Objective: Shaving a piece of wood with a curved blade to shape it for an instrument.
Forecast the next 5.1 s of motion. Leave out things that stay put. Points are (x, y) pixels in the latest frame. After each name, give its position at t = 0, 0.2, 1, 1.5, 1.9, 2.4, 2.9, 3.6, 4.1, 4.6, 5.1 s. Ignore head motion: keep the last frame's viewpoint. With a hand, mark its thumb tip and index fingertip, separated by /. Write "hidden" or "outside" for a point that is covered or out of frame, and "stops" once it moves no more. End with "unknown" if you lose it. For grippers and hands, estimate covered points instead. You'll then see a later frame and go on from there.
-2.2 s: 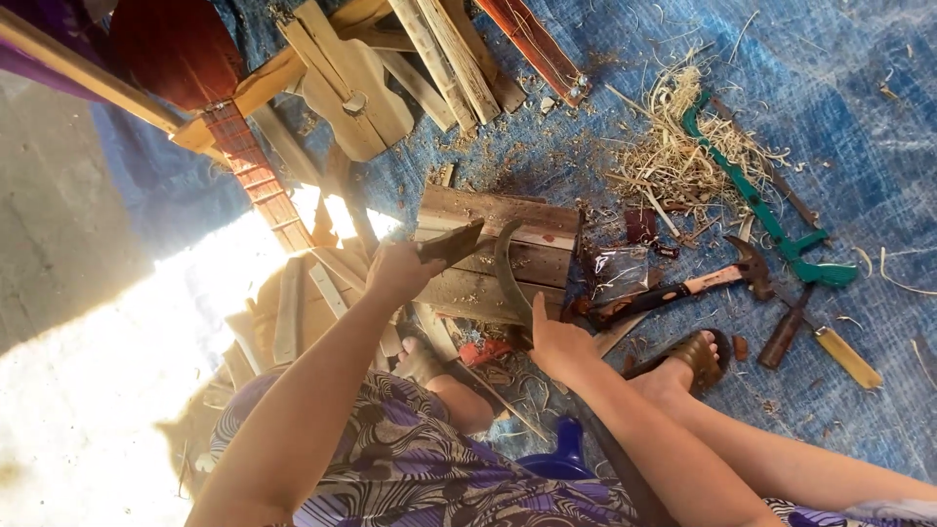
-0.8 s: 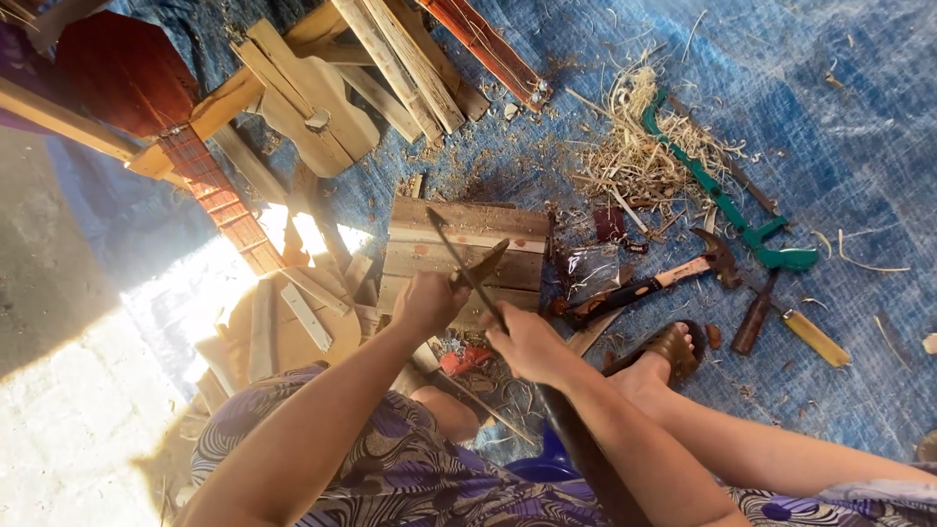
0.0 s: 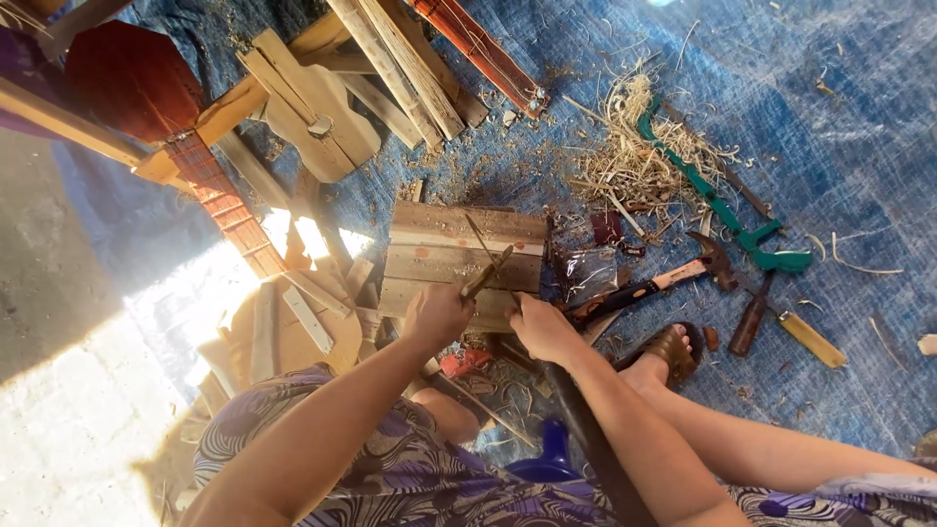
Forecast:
long-handled curved blade: (517, 305) (496, 324) (521, 302) (504, 310) (530, 307) (517, 318) (514, 315) (503, 324) (510, 319) (522, 310) (522, 315)
small flat tapered piece of wood: (482, 277) (484, 271) (481, 273) (482, 275) (478, 286) (469, 292) (468, 286) (462, 281) (467, 279) (458, 274) (471, 287)
left hand: (477, 302)/(469, 308) (471, 299)/(464, 307) (470, 302)/(467, 302) (467, 303)/(466, 303) (466, 301)/(466, 299) (443, 292)/(446, 295) (442, 292)/(442, 296) (436, 282)/(438, 289) (439, 283)/(438, 288) (431, 278)/(430, 267) (469, 297)/(454, 272)
right hand: (513, 318)/(516, 300) (496, 341)/(491, 335) (518, 324)/(517, 309) (498, 345)/(503, 332) (525, 320)/(529, 316) (515, 331)/(510, 337) (511, 341)/(510, 337) (504, 346)/(498, 351) (510, 340)/(508, 338) (517, 334)/(516, 332) (521, 329)/(521, 312)

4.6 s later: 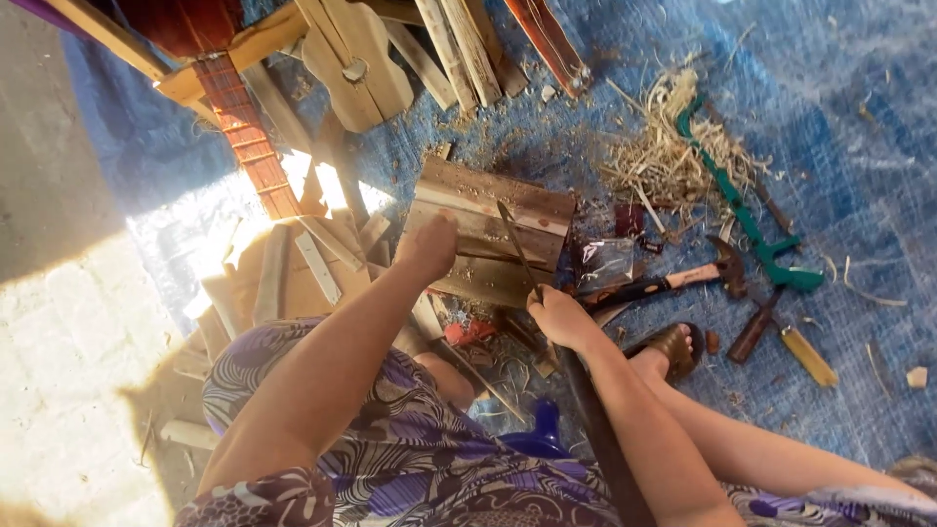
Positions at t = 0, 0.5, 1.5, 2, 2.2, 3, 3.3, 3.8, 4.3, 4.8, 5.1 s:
long-handled curved blade: (537, 294) (535, 300) (530, 304) (518, 312) (517, 304) (541, 309) (539, 292) (536, 291) (525, 308) (522, 303) (530, 300)
small flat tapered piece of wood: (476, 250) (490, 264) (495, 259) (497, 255) (497, 253) (493, 251) (495, 254) (487, 258) (482, 255) (480, 244) (479, 235)
left hand: (448, 250)/(448, 239) (488, 272)/(474, 247) (490, 281)/(478, 284) (484, 278)/(476, 284) (486, 281)/(476, 283) (488, 275)/(482, 276) (484, 281)/(476, 282) (460, 268)/(458, 272) (455, 243)/(452, 249) (450, 233)/(448, 234) (449, 227)/(450, 227)
right hand: (530, 316)/(527, 315) (532, 313)/(532, 297) (522, 306)/(525, 302) (516, 319)/(516, 305) (517, 325)/(522, 308) (528, 319)/(515, 323) (529, 302)/(525, 303) (531, 311)/(524, 313) (525, 323)/(512, 326) (521, 319)/(511, 324) (523, 316)/(505, 317)

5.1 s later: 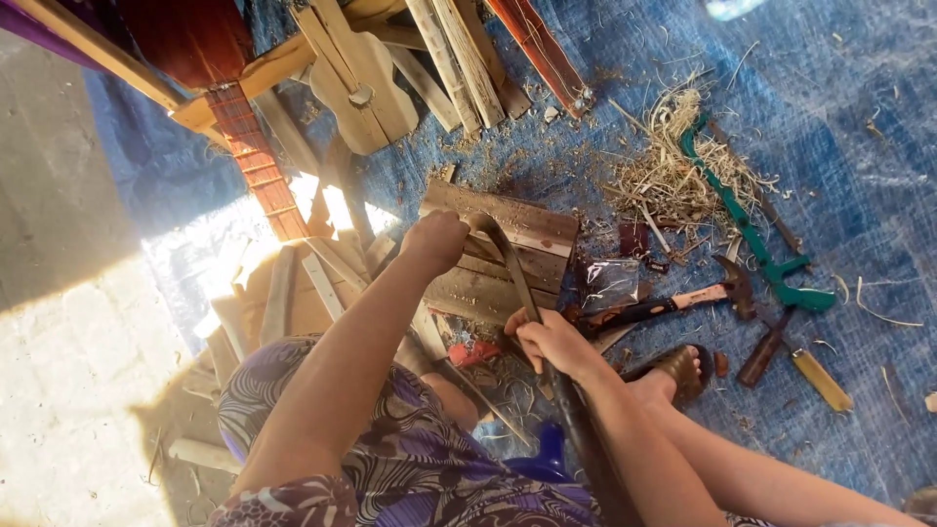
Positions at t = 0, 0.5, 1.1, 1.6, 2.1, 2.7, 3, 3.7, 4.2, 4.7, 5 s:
long-handled curved blade: (534, 318) (536, 313) (590, 320) (569, 316) (594, 324) (523, 321) (557, 321) (532, 306) stops
small flat tapered piece of wood: (485, 250) (484, 248) (490, 247) (495, 260) (494, 255) (500, 258) (499, 260) (499, 277) (502, 277) (503, 268) (507, 267)
left hand: (454, 243)/(456, 242) (449, 237)/(455, 238) (459, 255)/(456, 239) (461, 273)/(454, 265) (458, 279)/(450, 276) (462, 279)/(457, 275) (463, 280)/(458, 276) (498, 308)/(491, 330) (496, 309)/(486, 322) (495, 302)/(488, 322) (502, 297)/(489, 310)
right hand: (527, 334)/(509, 335) (534, 330)/(528, 335) (575, 282)/(552, 292) (568, 285)/(550, 300) (578, 285)/(569, 295) (520, 304)/(512, 317) (546, 299)/(539, 311) (531, 325)/(537, 311) (534, 326)/(542, 309) (523, 335)/(531, 312) (526, 339)/(534, 315)

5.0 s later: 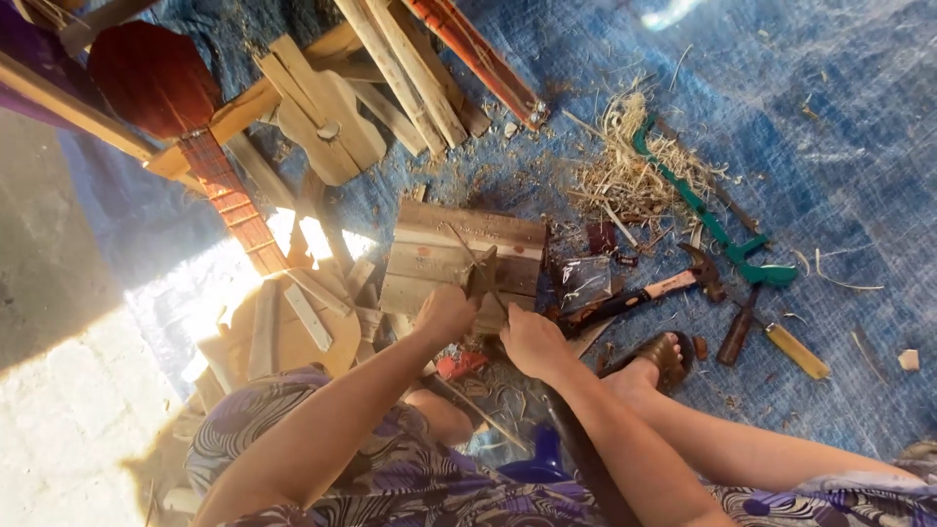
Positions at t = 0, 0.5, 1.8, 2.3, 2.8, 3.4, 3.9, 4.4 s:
long-handled curved blade: (505, 313) (520, 303) (488, 352) (482, 365) (497, 336) (507, 313) (508, 309) (520, 308)
left hand: (477, 306)/(467, 320) (478, 309)/(466, 322) (458, 309)/(449, 316) (463, 307)/(453, 312) (461, 308)/(447, 317) (460, 306)/(450, 311) (455, 310)/(448, 317) (458, 317)/(447, 321)
right hand: (500, 339)/(507, 317) (513, 328)/(518, 323) (485, 359)/(490, 361) (478, 375)/(485, 357) (491, 351)/(494, 334) (501, 336)/(500, 331) (493, 335)/(505, 335) (511, 329)/(518, 324)

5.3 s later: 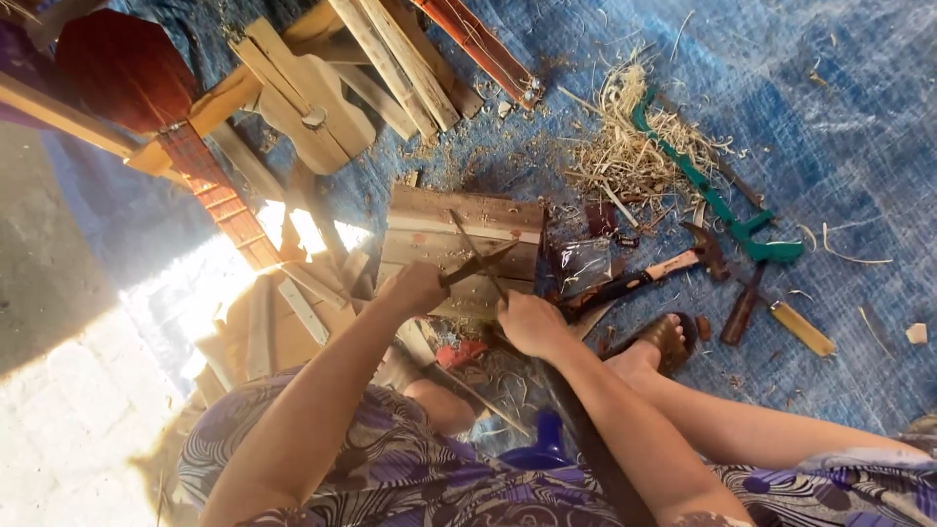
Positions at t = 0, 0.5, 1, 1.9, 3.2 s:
long-handled curved blade: (504, 299) (512, 296) (524, 303) (518, 308) (528, 306)
small flat tapered piece of wood: (471, 266) (471, 268) (465, 278) (430, 294) (472, 276)
left hand: (450, 294)/(440, 303) (451, 296)/(436, 306) (444, 293)/(435, 301) (452, 236)/(445, 259) (474, 288)/(461, 277)
right hand: (494, 324)/(498, 320) (496, 311)/(506, 312) (519, 312)/(527, 298) (514, 316)/(521, 301) (506, 301)/(493, 312)

